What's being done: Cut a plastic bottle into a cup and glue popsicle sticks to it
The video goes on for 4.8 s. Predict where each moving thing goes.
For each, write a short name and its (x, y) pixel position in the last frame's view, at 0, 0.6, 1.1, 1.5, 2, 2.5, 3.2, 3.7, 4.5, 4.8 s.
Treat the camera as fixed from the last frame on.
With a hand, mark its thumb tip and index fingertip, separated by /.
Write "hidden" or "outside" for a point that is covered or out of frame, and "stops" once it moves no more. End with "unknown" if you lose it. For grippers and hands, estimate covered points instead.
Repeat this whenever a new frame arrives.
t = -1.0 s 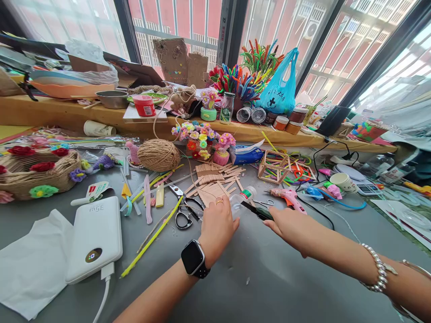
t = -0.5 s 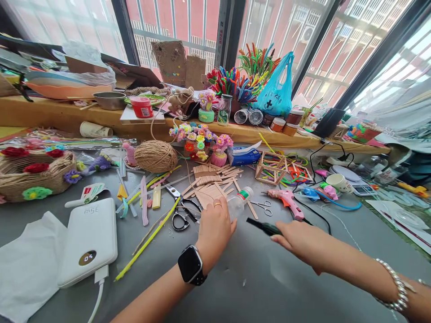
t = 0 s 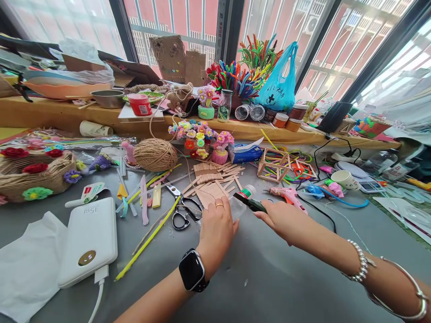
black utility knife: (257, 206) (253, 206) (255, 210) (257, 210) (260, 213) (265, 218) (259, 209) stops
right hand: (257, 212)/(264, 215) (253, 212)/(259, 213) (255, 217)/(259, 214) (257, 218)/(263, 215) (262, 221)/(266, 220) (268, 226)/(275, 231) (257, 214)/(262, 215) (256, 214)/(260, 215) (257, 219)/(261, 218) (259, 219)/(263, 218)

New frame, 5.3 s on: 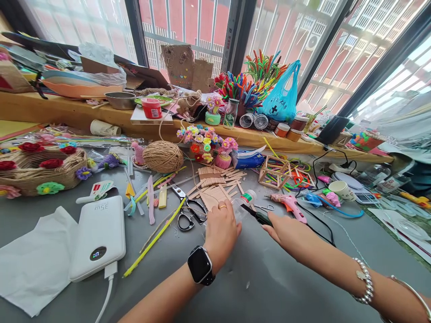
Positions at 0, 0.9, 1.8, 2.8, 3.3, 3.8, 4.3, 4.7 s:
black utility knife: (265, 219) (285, 227) (283, 222) (258, 211) (256, 213) (253, 211) (270, 215) (270, 215)
left hand: (237, 222)/(227, 201) (238, 222)/(228, 201) (239, 218)/(238, 206) (240, 220)/(238, 210) stops
right hand: (266, 226)/(269, 226) (281, 228)/(283, 238) (270, 209)/(274, 221) (258, 217)/(256, 211) (256, 220)/(255, 216) (255, 219)/(254, 212) (257, 212)/(259, 215) (258, 215)/(259, 215)

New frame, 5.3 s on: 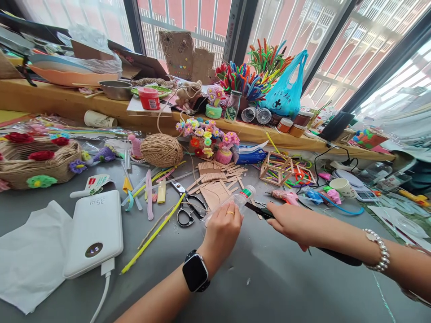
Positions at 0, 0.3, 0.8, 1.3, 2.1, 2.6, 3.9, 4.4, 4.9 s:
clear plastic bottle: (231, 205) (232, 205) (232, 204) (231, 205) (232, 206) (238, 210) (237, 206) stops
black utility knife: (279, 219) (268, 209) (265, 211) (264, 213) (275, 220) (270, 229) (259, 222) stops
left hand: (241, 215)/(238, 208) (241, 214)/(238, 207) (241, 215)/(238, 208) (241, 216)/(237, 208) (241, 216)/(238, 209) (237, 222)/(236, 200) (235, 223)/(233, 199) (234, 222)/(230, 198) (234, 225)/(235, 201)
right hand: (269, 219)/(272, 221) (259, 210)/(261, 208) (258, 211)/(260, 210) (261, 215)/(260, 212) (266, 221)/(266, 220) (273, 234)/(272, 233) (262, 229)/(260, 223) (261, 224)/(257, 218) (262, 225)/(257, 221)

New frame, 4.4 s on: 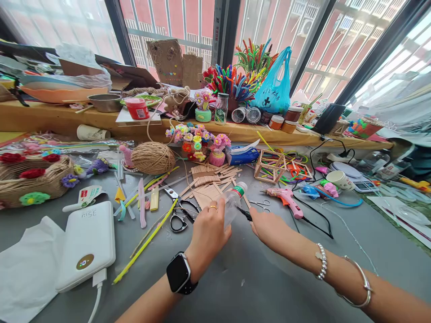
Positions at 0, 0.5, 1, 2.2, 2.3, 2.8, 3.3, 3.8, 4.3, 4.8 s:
clear plastic bottle: (230, 207) (232, 206) (231, 206) (222, 205) (221, 205) (218, 209) (217, 215) (224, 207) (227, 207) (228, 207)
black utility knife: (252, 218) (251, 220) (251, 220) (243, 212) (241, 213) (247, 210) (249, 211) (246, 208) (269, 218) (271, 219)
left hand: (227, 224)/(223, 200) (227, 227)/(227, 203) (226, 225)/(225, 201) (221, 218)/(214, 197) (221, 218)/(214, 197) (220, 210)/(209, 197) (221, 208)/(206, 217) (223, 221)/(218, 196) (222, 221)/(221, 199) (223, 222)/(222, 200)
right hand: (255, 224)/(251, 218) (256, 225)/(252, 221) (252, 225)/(250, 221) (243, 218)/(243, 213) (242, 218)/(241, 213) (247, 216)/(247, 210) (251, 216)/(251, 213) (248, 212)/(249, 212) (248, 216)/(254, 223) (250, 217)/(259, 227)

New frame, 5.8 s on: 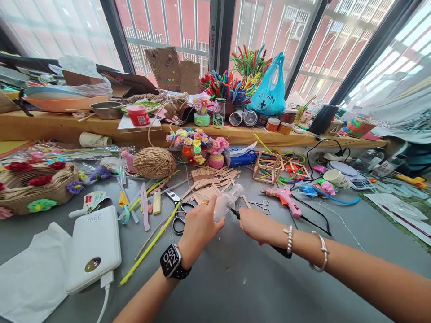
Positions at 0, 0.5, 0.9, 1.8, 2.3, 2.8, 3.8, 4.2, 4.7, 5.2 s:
clear plastic bottle: (222, 205) (220, 215) (224, 212) (226, 210) (222, 208) (224, 206) (222, 204) (220, 201) (221, 202) (225, 207)
black utility knife: (256, 229) (269, 227) (270, 227) (269, 237) (269, 233) (269, 226) (258, 231) (249, 224) (267, 225) (271, 227)
left hand: (222, 217)/(218, 198) (225, 211)/(217, 201) (225, 212)/(215, 202) (228, 219)/(218, 201) (226, 211)/(211, 202) (229, 218)/(217, 197) (226, 218)/(216, 196) (222, 209)/(214, 194) (218, 201)/(210, 195) (226, 218)/(215, 202)
right hand: (245, 222)/(246, 223) (249, 219)/(249, 217) (250, 217)/(252, 221) (252, 229)/(254, 234) (249, 223)/(250, 224) (251, 217)/(251, 218) (248, 225)/(248, 224) (247, 224)/(247, 222) (248, 214)/(248, 215) (254, 218)/(254, 222)

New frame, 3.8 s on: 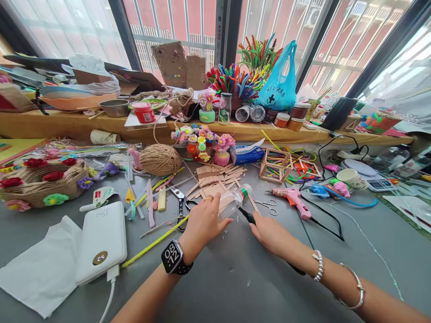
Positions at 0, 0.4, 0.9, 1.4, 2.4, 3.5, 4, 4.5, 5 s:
black utility knife: (263, 231) (253, 224) (273, 227) (277, 229) (271, 227) (272, 233) (267, 234) (273, 237) (272, 202)
left hand: (230, 217)/(219, 195) (226, 209)/(218, 192) (222, 201)/(214, 194) (229, 218)/(219, 201) (227, 211)/(214, 200) (226, 214)/(214, 201) (226, 214)/(214, 201) (225, 209)/(213, 200) (216, 192)/(223, 194)
right hand: (252, 225)/(253, 224) (252, 225)/(252, 222) (253, 214)/(253, 215) (258, 219)/(258, 223) (250, 216)/(251, 219) (249, 219)/(251, 225) (247, 220)/(246, 221) (257, 222)/(259, 227) (259, 194)/(264, 194)

